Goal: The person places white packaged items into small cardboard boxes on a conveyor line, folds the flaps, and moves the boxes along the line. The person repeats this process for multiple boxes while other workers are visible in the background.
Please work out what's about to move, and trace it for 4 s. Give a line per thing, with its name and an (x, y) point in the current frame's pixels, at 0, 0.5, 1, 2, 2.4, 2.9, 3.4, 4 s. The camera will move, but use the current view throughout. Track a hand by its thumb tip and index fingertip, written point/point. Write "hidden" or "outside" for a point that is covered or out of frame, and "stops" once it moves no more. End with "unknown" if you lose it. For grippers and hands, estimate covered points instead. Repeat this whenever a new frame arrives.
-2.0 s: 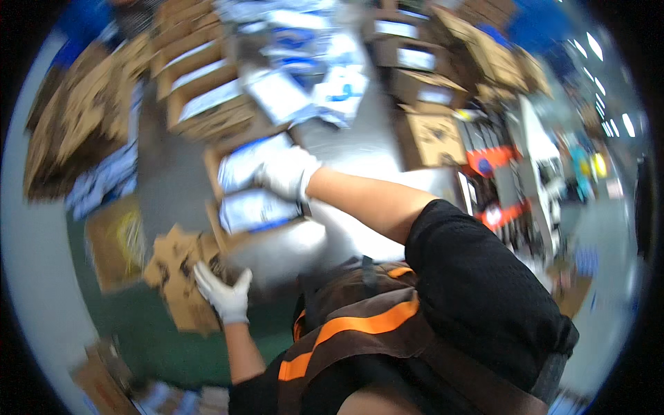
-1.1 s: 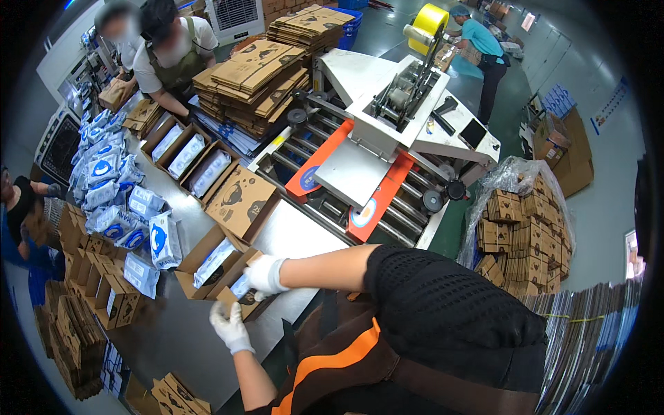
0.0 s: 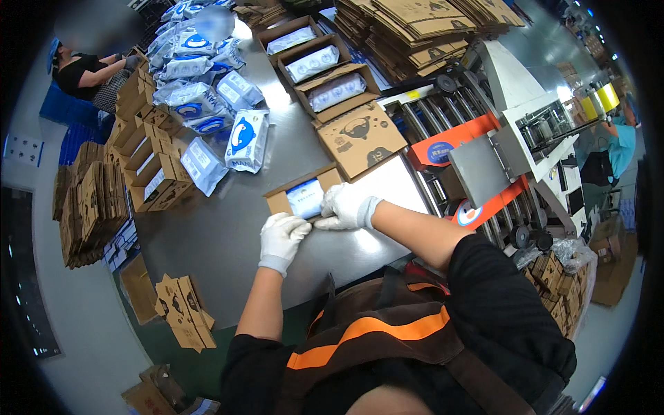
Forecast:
small cardboard box with wipes pack: (304, 197) (315, 202) (411, 221) hidden hidden hidden hidden hidden
small cardboard box with wipes pack: (361, 140) (361, 140) (361, 140) (372, 229) (325, 223) (364, 217) (443, 189) hidden
small cardboard box with wipes pack: (159, 184) (159, 184) (159, 184) (159, 184) (159, 184) (159, 184) (159, 184) (199, 217)
small cardboard box with wipes pack: (144, 163) (144, 163) (144, 163) (144, 163) (144, 163) (144, 163) (144, 163) (178, 195)
small cardboard box with wipes pack: (134, 145) (134, 145) (134, 145) (134, 145) (134, 145) (134, 145) (134, 145) (162, 173)
left hand: (301, 224)/(293, 217) (308, 211)/(292, 195) (398, 222)/(372, 211) (346, 207)/(338, 208) (321, 249)/(311, 234) (348, 228)/(319, 206) (412, 219)/(413, 212) (190, 242)/(197, 245)
right hand: (318, 217)/(329, 208) (296, 207)/(306, 177) (413, 214)/(410, 195) (408, 217)/(411, 217) (350, 207)/(360, 206) (356, 232)/(355, 202) (409, 209)/(403, 198) (161, 193)/(167, 184)

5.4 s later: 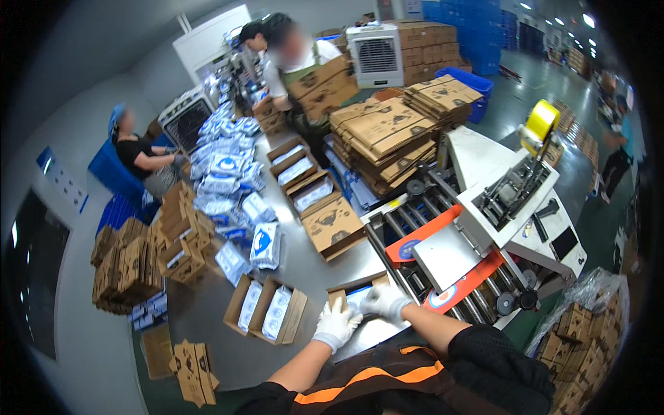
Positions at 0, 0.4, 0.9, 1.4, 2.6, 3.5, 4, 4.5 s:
small cardboard box with wipes pack: (359, 298) (362, 297) (415, 272) hidden hidden hidden hidden hidden
small cardboard box with wipes pack: (279, 311) (279, 311) (279, 311) (330, 302) (410, 278) hidden hidden hidden
small cardboard box with wipes pack: (246, 305) (246, 305) (246, 305) (246, 305) (246, 305) (335, 304) (344, 307) (394, 277)
left hand: (359, 317)/(346, 304) (341, 300)/(327, 293) (368, 294)/(354, 274) (333, 321)/(311, 302) (330, 299)/(315, 281) (322, 324)/(320, 317) (333, 313)/(326, 301) (386, 280)/(384, 276)
right hand: (367, 301)/(373, 295) (345, 299)/(349, 281) (393, 300)/(391, 290) (346, 298)/(350, 284) (391, 295)/(391, 288) (338, 317)/(352, 317) (343, 325)/(343, 298) (385, 303)/(385, 299)

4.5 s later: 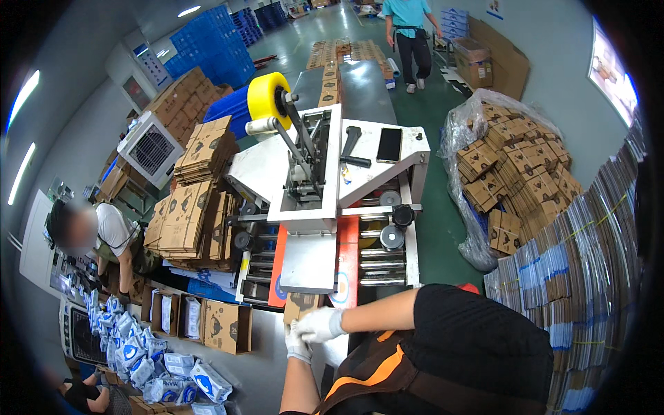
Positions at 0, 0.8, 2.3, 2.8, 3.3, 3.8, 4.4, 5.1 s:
small cardboard box with wipes pack: (226, 327) (226, 327) (311, 340) (314, 338) (307, 346) (309, 341) (308, 341) (310, 353)
left hand: (296, 319)/(294, 317) (315, 414)/(311, 411) (286, 353)/(290, 356) (292, 362)/(297, 360) (298, 366)/(285, 353) (295, 363)/(284, 352) (294, 364)/(282, 351) (294, 355)/(288, 352)
right hand: (311, 337)/(308, 334) (320, 409)/(321, 403) (290, 351)/(299, 356) (297, 358)/(305, 354) (404, 238)/(396, 228) (419, 292)/(417, 282) (250, 259)/(243, 241) (311, 335)/(309, 330)

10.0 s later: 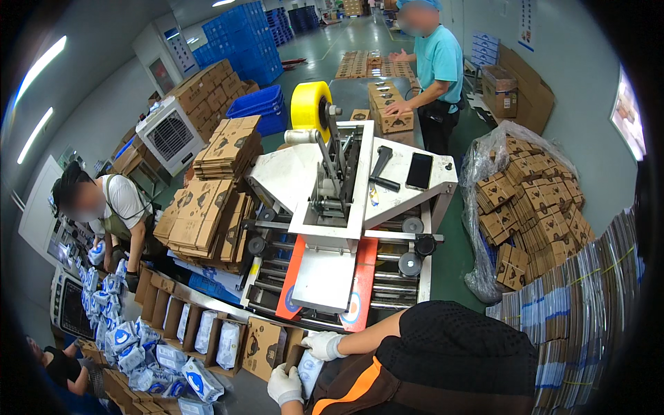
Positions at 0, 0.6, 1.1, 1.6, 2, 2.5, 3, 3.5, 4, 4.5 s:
small cardboard box with wipes pack: (308, 367) (304, 372) (309, 367) (322, 365) (321, 333) hidden hidden hidden hidden hidden
small cardboard box with wipes pack: (265, 349) (265, 349) (265, 349) (265, 349) (265, 349) (275, 344) (293, 378) (274, 381) (276, 372) hidden
left hand: (294, 369)/(285, 367) (285, 389)/(265, 384) (313, 385)/(299, 379) (320, 377)/(311, 383) (316, 346)/(318, 349) (270, 339)/(255, 335) (278, 372)/(287, 373) (302, 387)/(269, 384) (288, 378)/(278, 376) (292, 356)/(300, 351)
right hand: (313, 350)/(305, 346) (307, 351)/(307, 344) (307, 366)/(313, 364) (331, 378)/(311, 364) (324, 341)/(310, 330) (296, 329)/(283, 316) (292, 343)/(291, 339) (288, 363)/(291, 358) (287, 379)/(274, 364) (264, 330)/(261, 308)

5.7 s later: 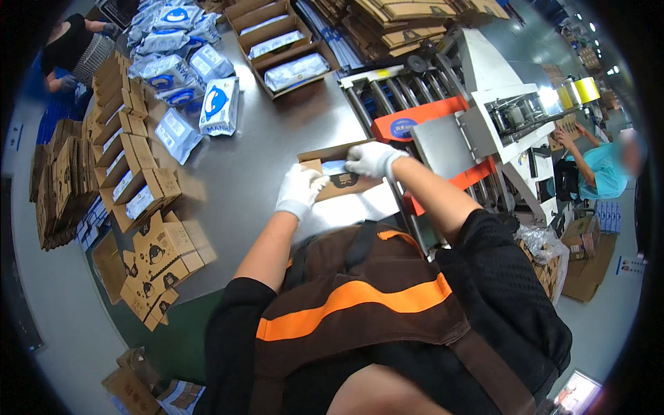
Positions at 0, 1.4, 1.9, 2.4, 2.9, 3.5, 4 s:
small cardboard box with wipes pack: (166, 247) (161, 256) (223, 251) (204, 246) (339, 210) (400, 174) hidden
small cardboard box with wipes pack: (297, 71) (297, 71) (297, 71) (297, 71) (297, 71) (297, 71) (362, 128)
left hand: (328, 181)/(311, 171) (183, 283)/(171, 271) (192, 239)/(195, 242) (213, 237)/(199, 223) (319, 227)/(317, 218) (385, 194)/(379, 196) (334, 171)/(322, 167)
right hand: (346, 166)/(352, 160) (160, 235)/(171, 224) (241, 208)/(253, 201) (210, 242)/(217, 234) (343, 220)/(337, 199) (395, 185)/(391, 162) (363, 96)/(365, 90)

